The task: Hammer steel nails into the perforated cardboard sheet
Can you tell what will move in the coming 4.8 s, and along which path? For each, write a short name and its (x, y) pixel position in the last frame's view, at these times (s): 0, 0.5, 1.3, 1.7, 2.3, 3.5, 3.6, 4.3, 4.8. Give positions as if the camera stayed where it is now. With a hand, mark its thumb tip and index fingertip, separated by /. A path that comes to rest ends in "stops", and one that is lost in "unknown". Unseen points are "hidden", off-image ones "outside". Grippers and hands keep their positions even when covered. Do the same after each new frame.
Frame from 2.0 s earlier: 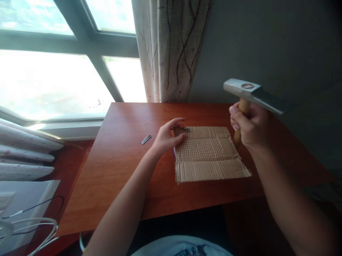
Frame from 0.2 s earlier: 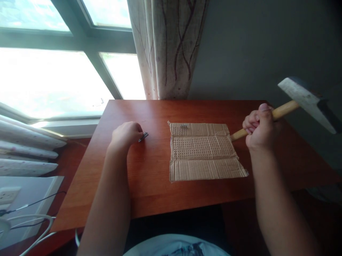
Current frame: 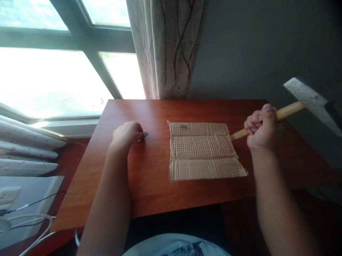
hammer with wooden handle: (285, 112) (286, 112) (294, 115) (301, 119) (302, 119) (298, 118) (296, 117) (205, 105) (200, 106)
steel nail: hidden (142, 130) (177, 123) stops
left hand: (142, 137)/(141, 138) (143, 133)/(141, 133) (177, 121)/(176, 120) (177, 122)/(176, 121) (177, 122)/(177, 121) (178, 124)/(179, 123) stops
right hand: (263, 105)/(264, 123) (262, 107)/(263, 124) (273, 108)/(269, 125) (280, 110)/(273, 127) (282, 109)/(274, 127) (277, 108)/(271, 127) (275, 107)/(270, 126) (202, 111)/(221, 116) (193, 114)/(210, 124)

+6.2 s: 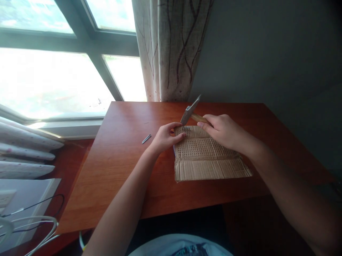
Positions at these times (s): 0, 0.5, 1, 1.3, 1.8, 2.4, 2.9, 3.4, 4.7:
hammer with wooden handle: (200, 119) (199, 121) (251, 106) (284, 112) (278, 114) (274, 114) (282, 117) (281, 119) (282, 120)
steel nail: hidden hidden hidden hidden hidden (148, 136) (146, 130) (178, 121) (179, 124)
left hand: (186, 135)/(184, 127) (186, 135)/(185, 127) (186, 134)/(184, 127) (186, 134)/(184, 126) (161, 120)/(159, 117) (146, 137)/(145, 140) (146, 133)/(144, 132) (181, 123)/(178, 122) (180, 125)/(178, 125)
right hand: (198, 123)/(206, 131) (196, 126)/(203, 133) (235, 106)/(240, 113) (263, 100)/(259, 115) (260, 105)/(258, 119) (254, 106)/(256, 121) (259, 110)/(260, 124) (261, 111)/(260, 124) (260, 113)/(260, 126)

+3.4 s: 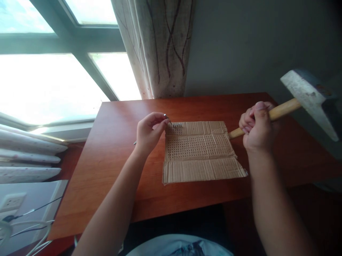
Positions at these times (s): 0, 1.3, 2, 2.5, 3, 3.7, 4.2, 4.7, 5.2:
hammer with wooden handle: (281, 110) (282, 112) (282, 113) (282, 113) (237, 111) (190, 109) (192, 111) stops
steel nail: (167, 119) (169, 122) (169, 122) (172, 123) (172, 124) (172, 124) (173, 125) (173, 126) hidden
left hand: (170, 121)/(167, 120) (170, 123)/(169, 123) (170, 124)/(169, 123) (170, 124)/(173, 124) (170, 125)/(172, 124) (170, 125)/(173, 124) (170, 125)/(173, 124) (177, 134)/(176, 125) (178, 135)/(174, 126)

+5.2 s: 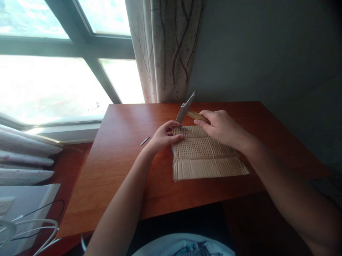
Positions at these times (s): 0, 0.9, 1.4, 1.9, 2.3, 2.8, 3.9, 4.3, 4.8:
hammer with wooden handle: (197, 117) (195, 123) (246, 105) (209, 120) (195, 120) hidden (282, 120) stops
steel nail: hidden hidden hidden hidden hidden hidden (145, 140) (147, 138) (159, 119)
left hand: (185, 136)/(180, 128) (184, 137)/(182, 128) (184, 136)/(181, 129) (185, 137)/(182, 127) (186, 137)/(183, 127) (185, 137)/(183, 127) (145, 137)/(142, 140) (145, 140)/(143, 143) (162, 118)/(159, 116)
right hand: (195, 122)/(203, 127) (194, 127)/(199, 131) (232, 106)/(227, 111) (207, 125)/(213, 130) (192, 125)/(197, 130) unknown

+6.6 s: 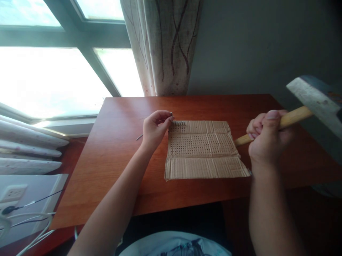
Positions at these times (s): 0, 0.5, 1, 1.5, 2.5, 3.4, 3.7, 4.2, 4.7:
hammer with wooden handle: (292, 118) (291, 118) (231, 111) (194, 105) (190, 110) (194, 110) (191, 109) (190, 111) (192, 113)
left hand: (175, 118)/(172, 117) (173, 119)/(172, 117) (173, 121)/(173, 118) (174, 121)/(175, 119) (174, 122)/(174, 120) (178, 130)/(175, 122) stops
right hand: (272, 110)/(269, 128) (269, 112)/(267, 128) (220, 115)/(226, 119) (190, 110)/(202, 118) (188, 114)/(197, 121) (192, 115)/(202, 123) (189, 113)/(199, 121) (188, 116)/(196, 122) (190, 118)/(195, 125)

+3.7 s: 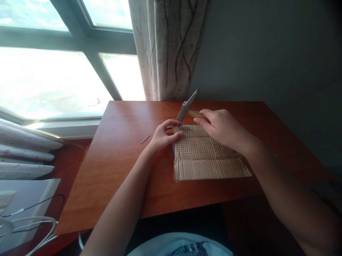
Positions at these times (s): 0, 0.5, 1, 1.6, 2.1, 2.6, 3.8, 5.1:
hammer with wooden handle: (198, 114) (196, 116) (198, 119) (194, 121) (193, 121) (199, 119) (274, 112) hidden
steel nail: (145, 139) (145, 139) (145, 139) (145, 139) (145, 139) (145, 139) hidden (158, 151)
left hand: (183, 134)/(180, 126) (183, 134)/(180, 127) (184, 134)/(180, 127) (184, 134)/(180, 127) (184, 134)/(181, 126) (183, 133)/(181, 126) (162, 128)/(161, 125) (156, 149)/(158, 145)
right hand: (195, 119)/(204, 125) (195, 121)/(201, 127) (196, 123)/(200, 129) (192, 125)/(197, 130) (191, 125)/(195, 130) (197, 123)/(202, 129) (262, 115)/(257, 119) unknown

